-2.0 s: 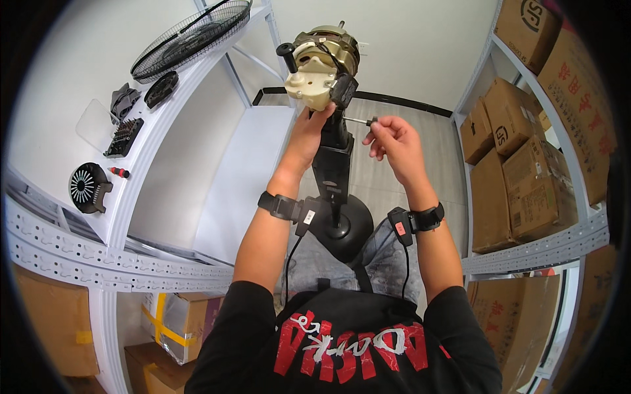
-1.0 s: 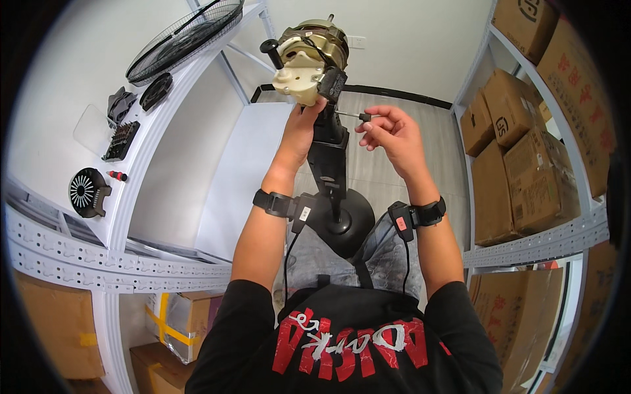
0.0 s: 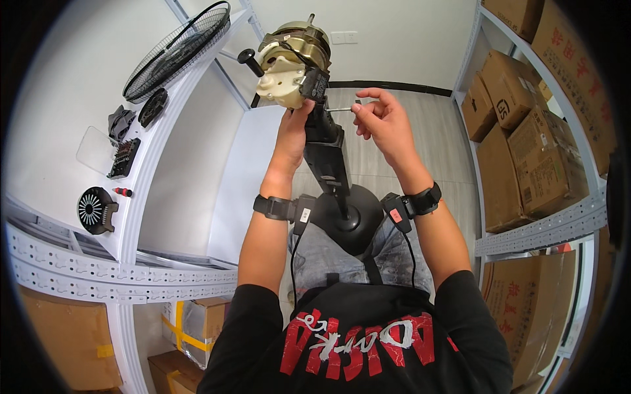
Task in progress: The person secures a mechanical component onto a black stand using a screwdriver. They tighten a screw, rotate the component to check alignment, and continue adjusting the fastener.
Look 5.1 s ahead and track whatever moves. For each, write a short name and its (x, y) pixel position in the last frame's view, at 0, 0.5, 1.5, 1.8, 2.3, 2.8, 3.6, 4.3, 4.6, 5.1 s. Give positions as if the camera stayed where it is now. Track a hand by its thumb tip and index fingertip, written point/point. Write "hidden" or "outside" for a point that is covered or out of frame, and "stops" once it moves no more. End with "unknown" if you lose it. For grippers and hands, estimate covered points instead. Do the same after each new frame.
black pedestal fan with exposed motor: (321, 128) (319, 128) (321, 129) (321, 129) (314, 116) (306, 118) (301, 115) (294, 116) (306, 114) (323, 129)
metal bolt with black knob: (347, 109) (345, 112) (345, 110) (345, 111) (344, 108) (344, 114) (346, 116) (330, 111) (336, 116) (349, 110)
left hand: (306, 98)/(313, 91) (304, 99)/(312, 94) (307, 99)/(311, 90) (305, 98)/(310, 90) (329, 119)/(303, 91) (323, 122)/(304, 99) (319, 127)/(306, 112) (315, 128)/(305, 112) (313, 123)/(313, 107) (317, 108)/(321, 94)
right hand: (355, 103)/(356, 102) (352, 115)/(357, 112) (351, 107)/(357, 119) (347, 111)/(357, 119) (348, 111)/(355, 113) (350, 118)/(355, 119) (352, 126)/(360, 121) (338, 126)/(349, 116) (340, 122)/(353, 119) (352, 101)/(354, 100)

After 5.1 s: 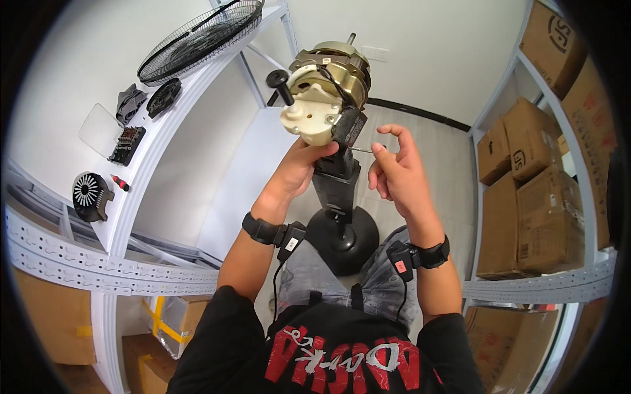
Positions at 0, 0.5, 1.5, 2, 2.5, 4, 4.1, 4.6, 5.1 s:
left hand: (334, 143)/(341, 124) (334, 137)/(345, 124) (345, 141)/(353, 125) (349, 135)/(354, 118) (347, 137)/(355, 121) (348, 141)/(355, 124) (348, 143)/(354, 123) (358, 153)/(358, 128) (356, 151)/(353, 122)
right hand: (373, 143)/(375, 140) (376, 139)/(377, 158) (380, 153)/(376, 146) (380, 146)/(381, 134) (382, 144)/(383, 132) (386, 137)/(378, 141) (383, 149)/(382, 144) (385, 150)/(383, 162) (381, 156)/(386, 151)

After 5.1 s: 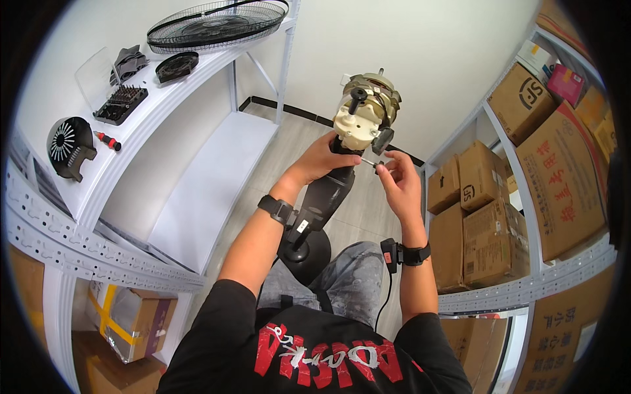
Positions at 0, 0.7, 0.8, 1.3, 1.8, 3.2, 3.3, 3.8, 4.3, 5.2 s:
right hand: (378, 168)/(380, 164) (376, 170)/(380, 165) (380, 161)/(378, 168) (376, 167)/(375, 173) (383, 161)/(380, 177) (383, 170)/(385, 164) (379, 169)/(383, 167) (378, 167)/(380, 165) stops

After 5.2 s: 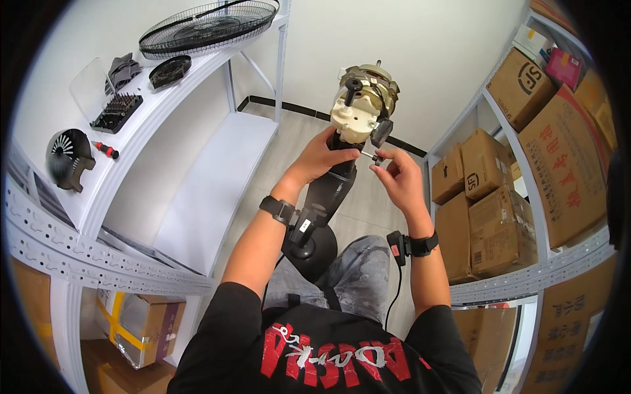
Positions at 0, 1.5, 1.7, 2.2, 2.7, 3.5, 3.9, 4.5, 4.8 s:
black pedestal fan with exposed motor: (342, 167) (351, 166) (351, 146) (351, 144) (345, 149) (344, 168) stops
left hand: (360, 154)/(355, 134) (367, 155)/(362, 124) (368, 155)/(362, 121) (368, 156)/(360, 117) (365, 154)/(360, 125) (361, 154)/(354, 133) stops
right hand: (376, 163)/(381, 160) (383, 164)/(387, 155) (385, 159)/(382, 171) (388, 154)/(380, 166) (389, 147)/(381, 168) (376, 156)/(378, 158) (376, 161)/(380, 157) (378, 150)/(370, 167) (373, 164)/(380, 151)

